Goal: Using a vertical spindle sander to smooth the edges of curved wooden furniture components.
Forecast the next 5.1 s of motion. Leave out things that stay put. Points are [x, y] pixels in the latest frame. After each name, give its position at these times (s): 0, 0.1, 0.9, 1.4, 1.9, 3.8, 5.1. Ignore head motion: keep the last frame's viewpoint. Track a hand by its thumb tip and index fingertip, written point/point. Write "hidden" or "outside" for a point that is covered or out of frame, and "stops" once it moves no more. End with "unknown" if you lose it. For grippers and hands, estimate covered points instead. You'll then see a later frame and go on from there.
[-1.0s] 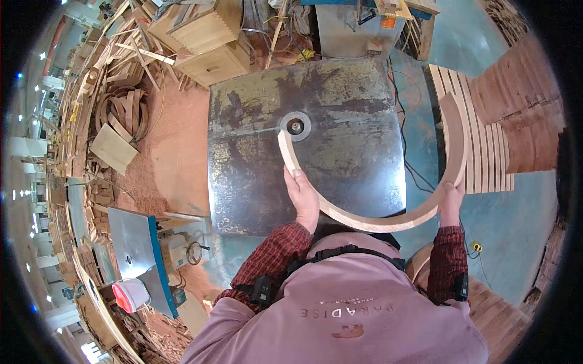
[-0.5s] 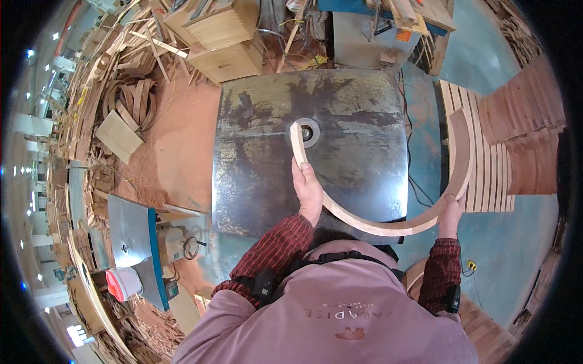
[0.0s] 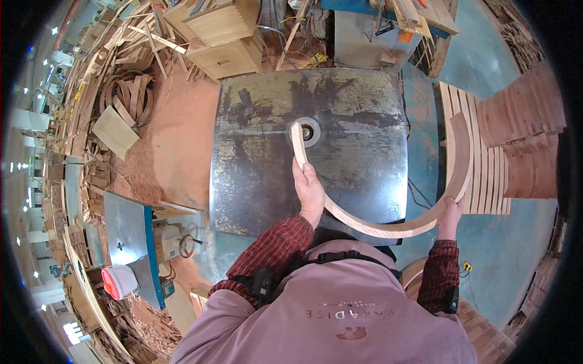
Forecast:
curved wooden furniture piece: [394, 231] [394, 232] [402, 223] [408, 208] [400, 190] [281, 156] [280, 196]
left hand: [308, 164]/[298, 154] [308, 166]/[298, 156] [310, 152]/[298, 142] [305, 131]/[298, 122] [298, 110]/[291, 104] [196, 142]/[195, 137] [295, 193]/[283, 196]
right hand: [449, 198]/[456, 186] [449, 199]/[456, 186] [448, 193]/[457, 183] [443, 184]/[454, 173] [438, 168]/[448, 158] [334, 91]/[344, 80] [306, 117]/[312, 106]

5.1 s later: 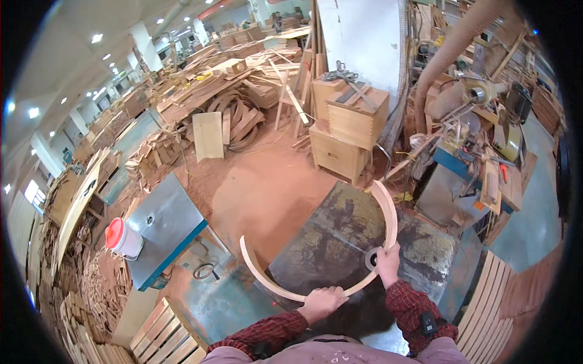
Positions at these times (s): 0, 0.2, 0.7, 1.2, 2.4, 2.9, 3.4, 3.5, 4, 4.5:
curved wooden furniture piece: [330, 295] [332, 295] [330, 300] [321, 315] [273, 328] [276, 321] [298, 201] [322, 215] [433, 266] [442, 325]
left hand: [346, 299]/[335, 296] [345, 299]/[334, 297] [336, 306]/[327, 303] [314, 321]/[307, 317] [290, 337]/[285, 331] [282, 329]/[273, 323] [313, 269]/[315, 243] [324, 270]/[327, 242] [417, 313]/[418, 306] [407, 292]/[421, 279]
right hand: [383, 248]/[390, 242] [389, 220]/[394, 210] [386, 209]/[387, 196] [386, 233]/[389, 219] [379, 279]/[391, 265] [378, 283]/[388, 270] [331, 317]/[375, 291] [353, 321]/[404, 305] outside/[431, 359] outside

